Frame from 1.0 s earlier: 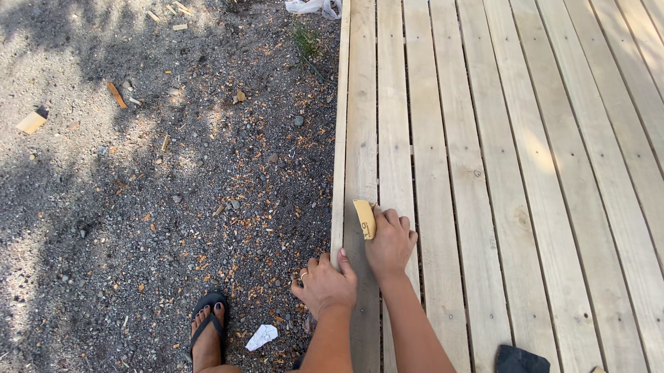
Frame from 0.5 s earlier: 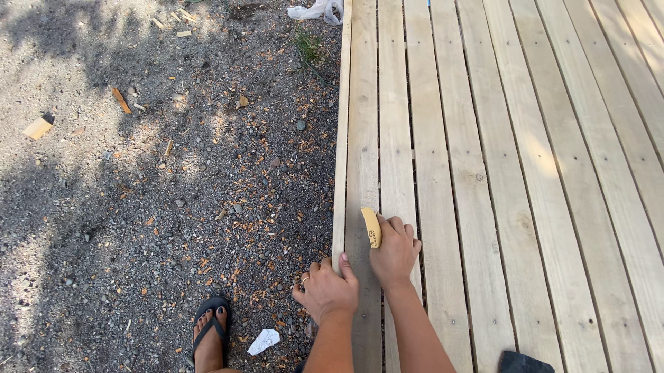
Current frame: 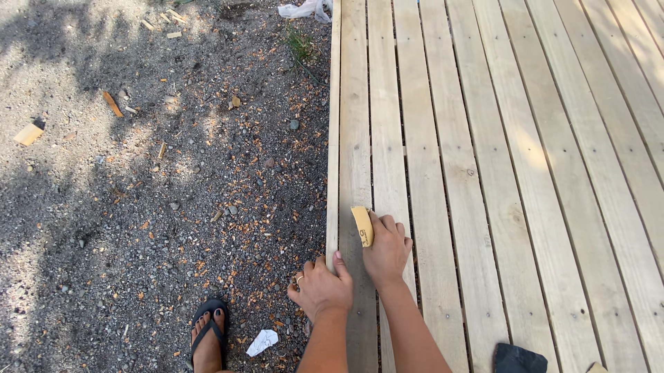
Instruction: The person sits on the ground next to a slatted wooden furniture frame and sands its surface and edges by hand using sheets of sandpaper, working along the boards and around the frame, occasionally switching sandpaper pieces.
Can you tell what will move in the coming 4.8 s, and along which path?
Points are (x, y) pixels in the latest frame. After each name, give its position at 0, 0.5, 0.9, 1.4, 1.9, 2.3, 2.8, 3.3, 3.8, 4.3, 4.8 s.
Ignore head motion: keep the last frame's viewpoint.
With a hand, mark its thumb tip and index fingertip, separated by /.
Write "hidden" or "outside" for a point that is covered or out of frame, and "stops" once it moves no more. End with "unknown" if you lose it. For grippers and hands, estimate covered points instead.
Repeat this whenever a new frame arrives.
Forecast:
folded yellow sandpaper: (363, 226) (359, 218) (357, 233) (356, 222) (360, 208) (356, 219) (353, 209) (356, 214) (356, 226) (356, 240) (358, 218)
right hand: (373, 236)/(370, 209) (372, 231)/(371, 208) (370, 234)/(370, 210) (368, 234)/(369, 210) (370, 226)/(371, 205) (369, 224)/(370, 202) (370, 229)/(370, 206) (370, 226)/(370, 204) (367, 227)/(369, 204) (370, 246)/(372, 224) (376, 235)/(373, 212)

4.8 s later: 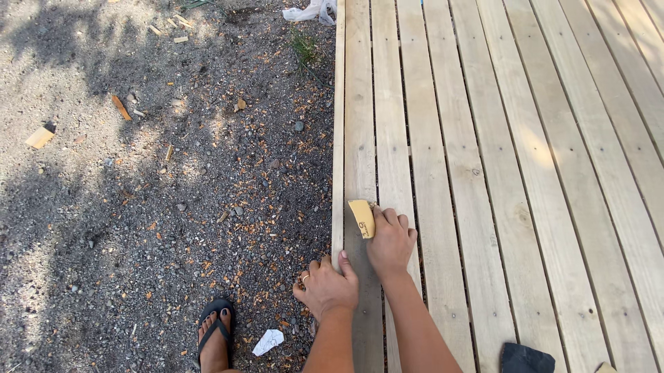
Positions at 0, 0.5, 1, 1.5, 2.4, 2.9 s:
folded yellow sandpaper: (362, 219) (367, 228) (363, 206) (362, 240) (367, 267) (369, 296)
right hand: (380, 236)/(377, 213) (379, 232)/(375, 209) (380, 230)/(376, 206) (376, 246)/(376, 223) (376, 271)/(379, 249) (379, 299)/(381, 274)

